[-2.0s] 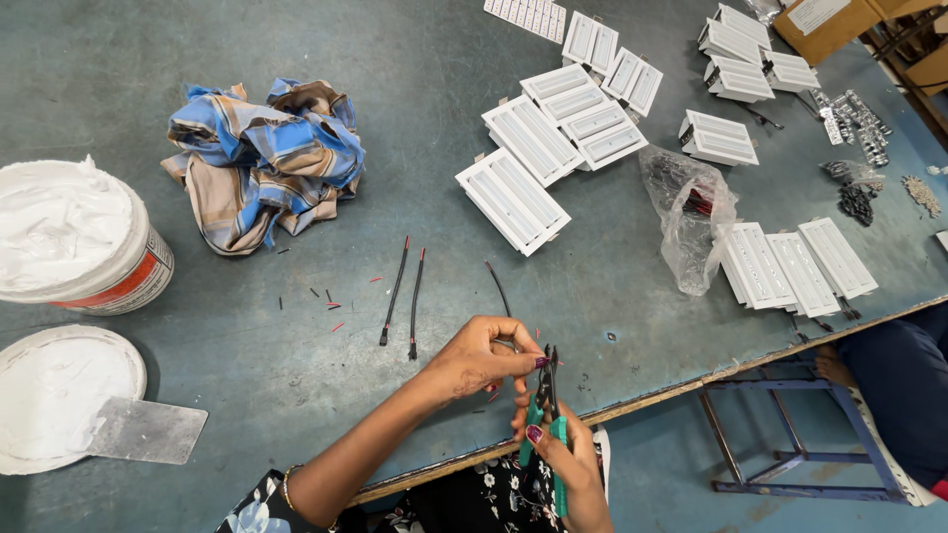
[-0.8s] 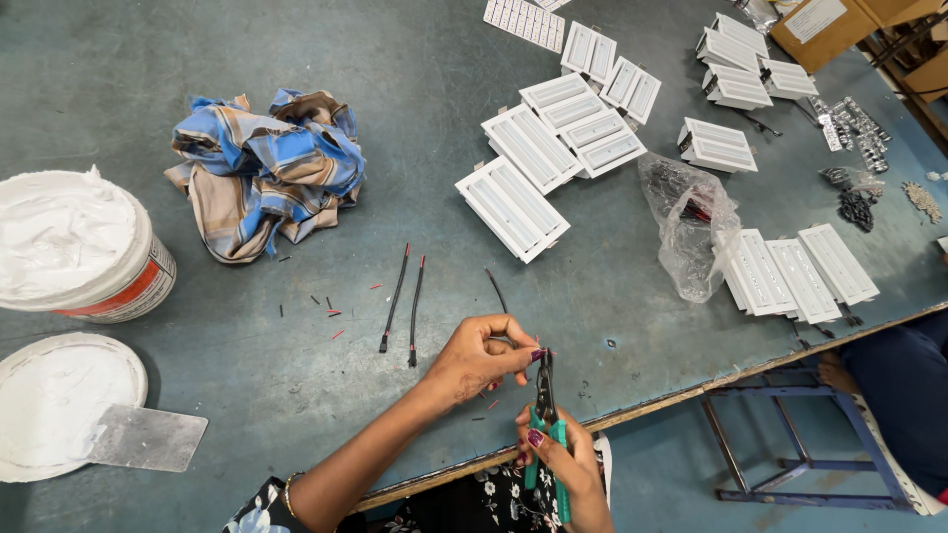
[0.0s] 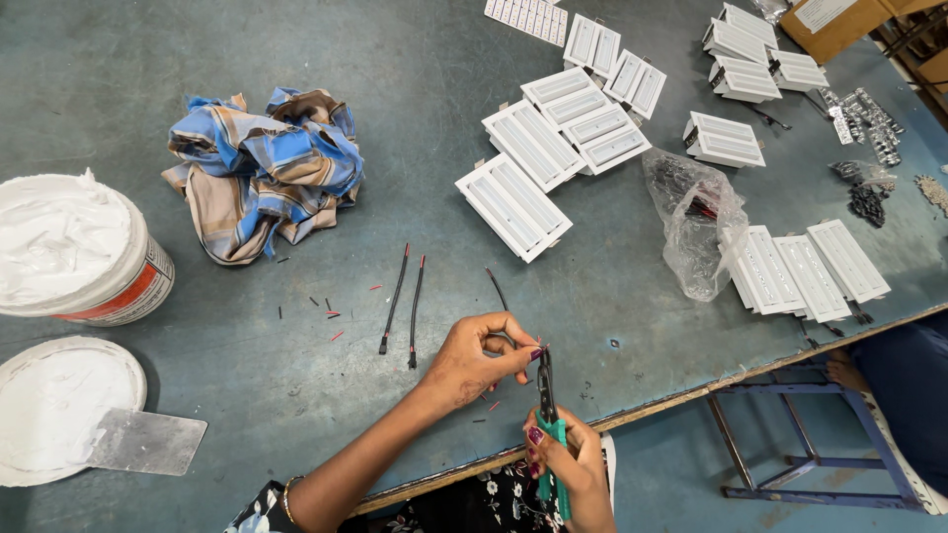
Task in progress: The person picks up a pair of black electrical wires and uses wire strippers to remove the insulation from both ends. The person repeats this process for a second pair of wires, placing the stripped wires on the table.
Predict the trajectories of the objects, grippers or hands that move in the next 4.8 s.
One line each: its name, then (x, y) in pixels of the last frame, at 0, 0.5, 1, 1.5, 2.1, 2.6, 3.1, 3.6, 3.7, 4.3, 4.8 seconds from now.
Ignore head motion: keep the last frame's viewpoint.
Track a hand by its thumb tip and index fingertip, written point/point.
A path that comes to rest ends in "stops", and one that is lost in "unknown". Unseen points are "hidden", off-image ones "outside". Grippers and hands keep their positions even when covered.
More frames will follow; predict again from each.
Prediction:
green-handled wire strippers: (548, 425) (543, 423) (549, 422) (599, 424) (543, 418) (543, 423) (547, 424) (543, 400) (543, 400) (549, 390) (537, 390)
black wire with connector: (501, 351) (501, 356) (501, 355) (492, 388) (482, 377) (488, 382) (490, 376) (485, 358) (484, 358) (490, 337) (487, 343)
left hand: (534, 352)/(531, 350) (532, 362)/(530, 361) (534, 365)/(530, 366) (529, 379)/(527, 387) (528, 351)/(529, 354) (534, 367)/(533, 371) (534, 367)/(530, 367) (524, 339)/(522, 342) (525, 342)/(520, 345) (518, 333)/(520, 333) (519, 335)/(522, 335)
right hand: (537, 433)/(527, 427) (533, 432)/(518, 400) (536, 434)/(527, 416) (589, 446)/(568, 394) (534, 437)/(518, 394) (536, 448)/(517, 397) (536, 441)/(525, 417) (535, 416)/(518, 376) (538, 419)/(518, 380) (526, 404)/(539, 358) (522, 399)/(515, 360)

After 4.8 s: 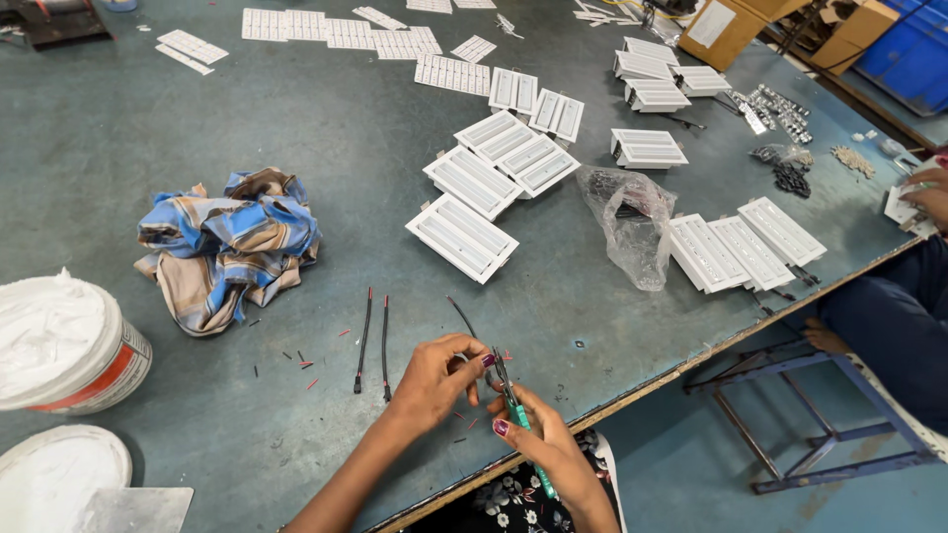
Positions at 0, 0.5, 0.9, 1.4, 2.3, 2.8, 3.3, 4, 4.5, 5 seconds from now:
green-handled wire strippers: (517, 415) (517, 418) (524, 418) (530, 416) (526, 424) (525, 422) (548, 360) (547, 316) stops
black wire with connector: (459, 378) (461, 382) (458, 381) (457, 383) (454, 389) (451, 387) (414, 389) (366, 356) (373, 357) (392, 335)
black wire with connector: (364, 341) (364, 341) (364, 341) (364, 341) (364, 341) (364, 341) (364, 341) hidden hidden (383, 330)
curved black wire: (468, 326) (468, 326) (468, 326) (468, 326) (468, 326) (468, 326) (468, 326) (468, 326) (459, 315) (435, 309)
left hand: (487, 363)/(491, 364) (488, 365)/(488, 361) (492, 363)/(490, 371) (497, 361)/(499, 373) (494, 372)/(492, 383) (491, 370)/(488, 382) (453, 327)/(465, 328) (351, 278)/(359, 278) (384, 329)/(346, 287) (393, 316)/(356, 287)
right hand: (501, 426)/(493, 390) (499, 429)/(493, 395) (498, 431)/(515, 383) (518, 424)/(501, 394) (512, 445)/(500, 409) (510, 434)/(498, 421) (553, 361)/(514, 342) (469, 353)/(484, 346) (469, 332)/(480, 333) (415, 370)/(417, 343)

